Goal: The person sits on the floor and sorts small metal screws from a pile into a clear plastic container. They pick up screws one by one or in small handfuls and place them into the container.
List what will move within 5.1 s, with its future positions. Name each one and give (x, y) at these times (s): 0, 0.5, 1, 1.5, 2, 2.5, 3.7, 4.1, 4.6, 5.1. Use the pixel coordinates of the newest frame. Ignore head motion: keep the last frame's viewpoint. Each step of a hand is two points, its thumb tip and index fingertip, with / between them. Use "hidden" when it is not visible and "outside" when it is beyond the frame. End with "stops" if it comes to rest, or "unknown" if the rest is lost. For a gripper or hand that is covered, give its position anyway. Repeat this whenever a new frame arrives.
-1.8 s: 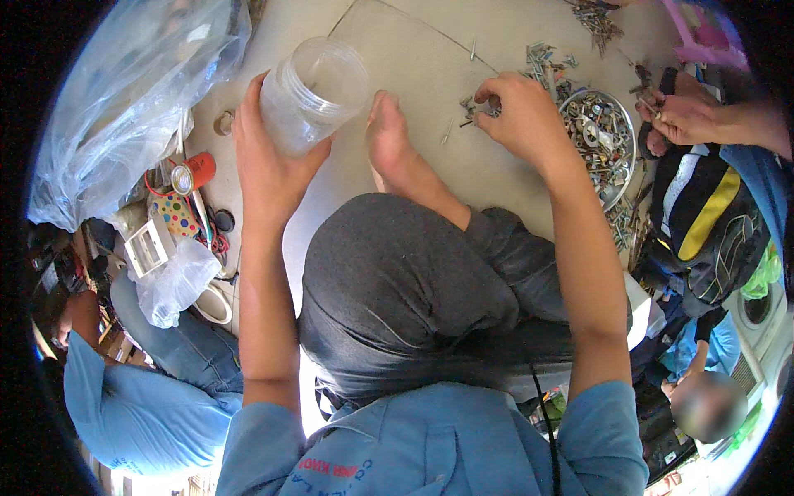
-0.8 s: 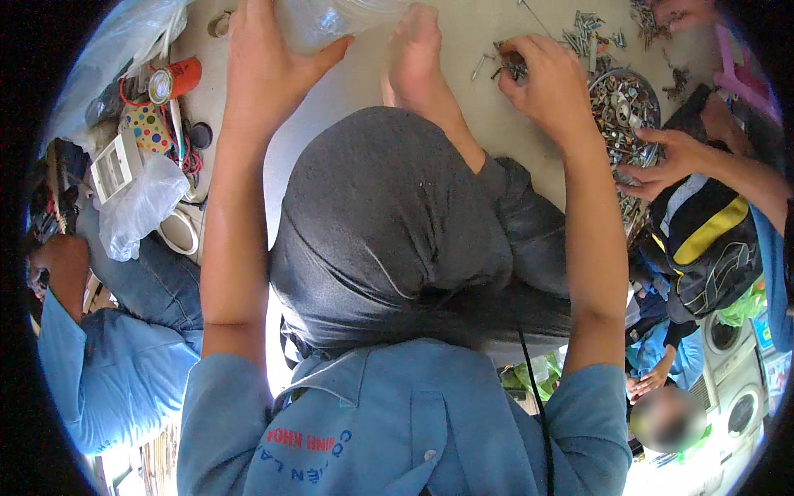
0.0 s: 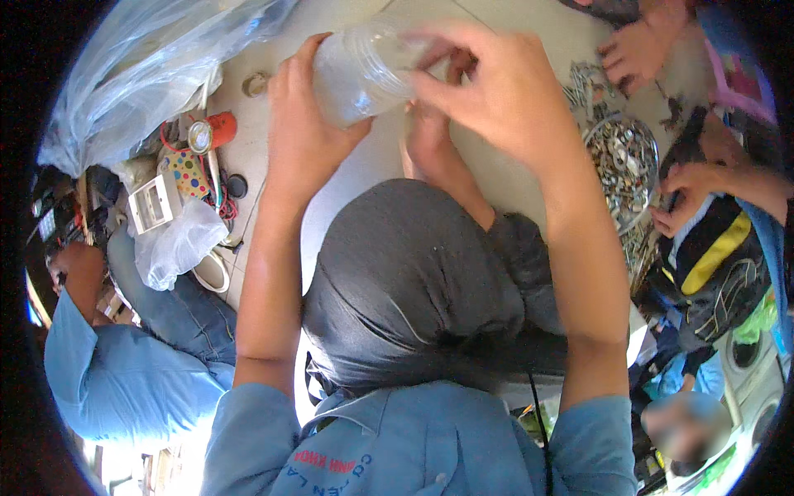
clear plastic jar: (367, 72) (381, 67) (470, 52) (568, 43) (522, 19) (484, 16) (474, 14) (484, 15) (496, 17) (492, 15)
left hand: (366, 112)/(321, 33) (360, 106)/(317, 32) (363, 108)/(312, 34) (393, 83)/(358, 2) (397, 83)/(359, 1) (395, 82)/outside (398, 81)/outside unknown
right hand: (436, 72)/(441, 51) (505, 130)/(515, 123) (427, 75)/(434, 63) (571, 103)/(575, 98) (558, 102)/(563, 95) (506, 38)/(501, 18) (558, 107)/(556, 103) (554, 99)/(562, 97) (561, 56)/(554, 60) (567, 83)/(572, 76)

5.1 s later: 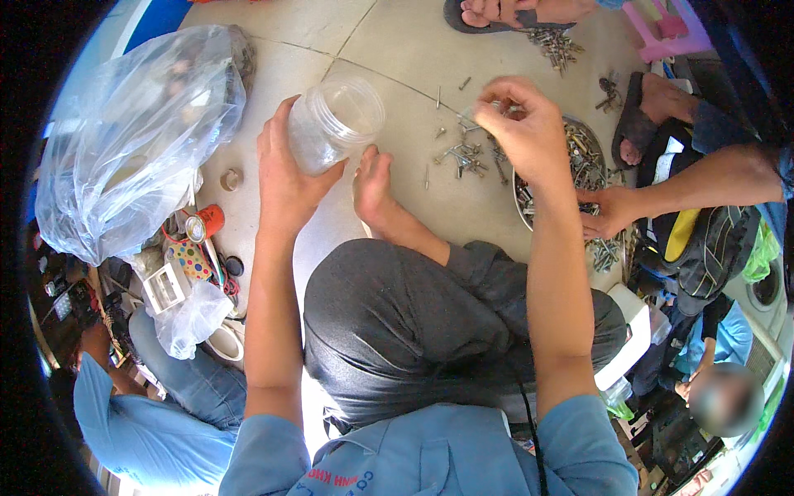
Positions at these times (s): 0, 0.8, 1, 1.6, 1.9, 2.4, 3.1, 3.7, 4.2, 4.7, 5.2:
clear plastic jar: (335, 122) (328, 127) (376, 131) (342, 132) (323, 143) stops
left hand: (336, 158)/(295, 97) (335, 159)/(287, 100) (327, 153)/(276, 101) (296, 107)/(256, 73) (265, 111)/(244, 88) (322, 186)/(302, 136) (363, 21)/(368, 5) (168, 95)/(195, 61) (235, 55)/(268, 26) (415, 75)/(432, 86) (450, 89)/(444, 102)
right hand: (472, 114)/(478, 105) (462, 132)/(455, 122) (580, 204)/(575, 200) (598, 394)/(594, 389) (544, 390)/(540, 386) (582, 382)/(576, 393) (472, 124)/(459, 108) (363, 86)/(362, 57) (464, 120)/(463, 106) (479, 84)/(477, 69) (473, 140)/(475, 128)

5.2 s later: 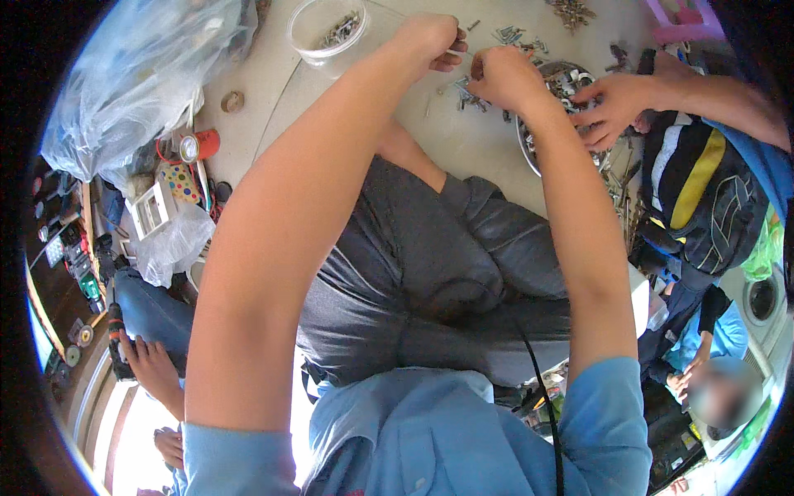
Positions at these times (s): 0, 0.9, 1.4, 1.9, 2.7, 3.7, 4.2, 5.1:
handful of small metal screws: hidden (425, 56) (442, 60) (431, 62) (473, 30) (469, 35) (448, 51) (458, 61)
left hand: (457, 34)/(451, 46) (431, 40)/(438, 50) (450, 39)/(454, 53) (443, 39)/(440, 55) outside/(486, 13) (479, 6)/(487, 22) (469, 33)/(474, 50) (480, 43)/(493, 65)
right hand: (477, 85)/(481, 75) (465, 48)/(466, 39) (472, 52)/(474, 40) (479, 92)/(480, 77) (480, 87)/(478, 75) (470, 90)/(484, 75) (481, 59)/(479, 59) (474, 41)/(470, 43)

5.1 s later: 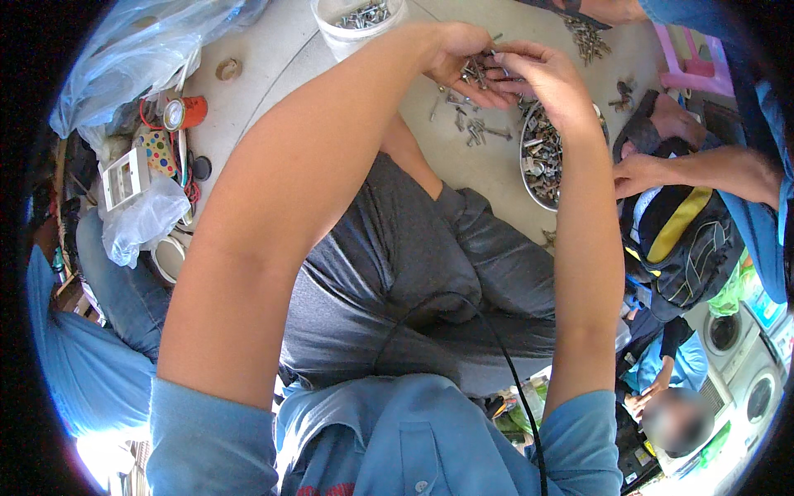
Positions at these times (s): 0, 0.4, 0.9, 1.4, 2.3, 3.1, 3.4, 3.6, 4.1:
handful of small metal screws: (474, 71) (474, 64) (486, 70) (464, 36) (455, 34) outside outside outside outside
long metal bolt: hidden hidden hidden (584, 247) (600, 272) (450, 79) (454, 79) hidden hidden
left hand: (501, 57)/(508, 81) (497, 49)/(501, 67) (512, 59)/(518, 78) (493, 22)/(481, 31) (483, 16)/(473, 24) outside outside stops
right hand: (500, 55)/(493, 56) (492, 78)/(503, 68) (513, 93)/(523, 88) (595, 248)/(581, 228) (608, 283)/(602, 233) (454, 80)/(448, 70) (472, 79)/(472, 73) (550, 57)/(553, 52) (486, 138)/(489, 129)

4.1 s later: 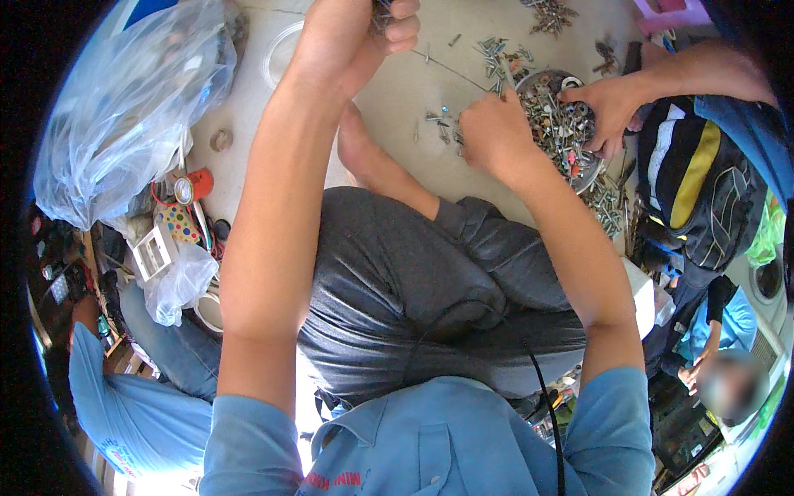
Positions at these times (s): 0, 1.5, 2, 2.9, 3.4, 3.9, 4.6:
handful of small metal screws: (381, 15) (380, 14) (386, 17) (388, 18) (394, 18) (434, 80) (420, 59)
left hand: outside outside outside outside outside (442, 35)/(466, 47) (434, 25)/(439, 41)
right hand: (476, 143)/(477, 133) (471, 91)/(474, 86) (428, 55)/(433, 42) (462, 113)/(455, 111) (436, 125)/(440, 110) (427, 55)/(431, 33) (447, 122)/(451, 116)

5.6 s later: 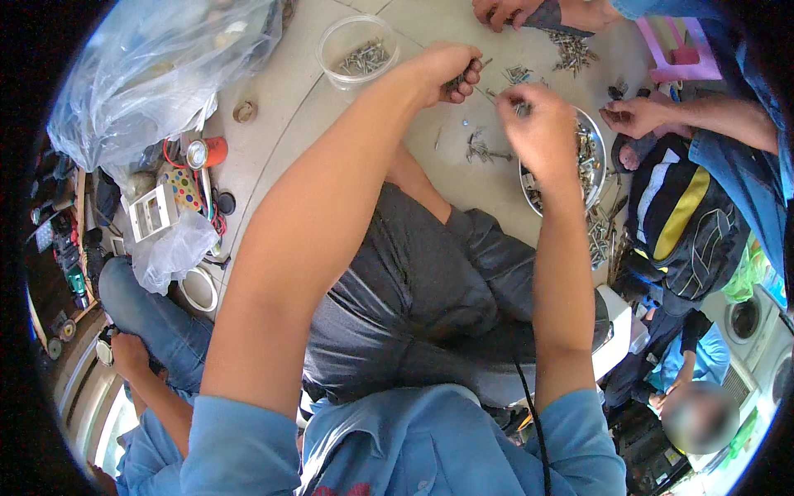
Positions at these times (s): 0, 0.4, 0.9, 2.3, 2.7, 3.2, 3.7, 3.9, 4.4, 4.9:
handful of small metal screws: (459, 79) (455, 101) (453, 101) (444, 102) (448, 106) (454, 113) (455, 96) (454, 96) (449, 108) (451, 96)
left hand: (480, 57)/(482, 72) (479, 77)/(477, 95) (475, 78)/(471, 97) (469, 86)/(464, 100) (466, 91)/(467, 106) (482, 100)/(484, 118) (477, 78)/(476, 92) (476, 78)/(475, 92) (478, 99)/(475, 115) (472, 79)/(469, 93)
right hand: (492, 107)/(498, 101) (478, 112)/(483, 104) (489, 138)/(488, 125) (490, 152)/(494, 136) (482, 158)/(488, 142) (474, 123)/(480, 110) (502, 158)/(502, 144) (494, 153)/(494, 139) (477, 134)/(481, 119) (475, 145)/(476, 125)

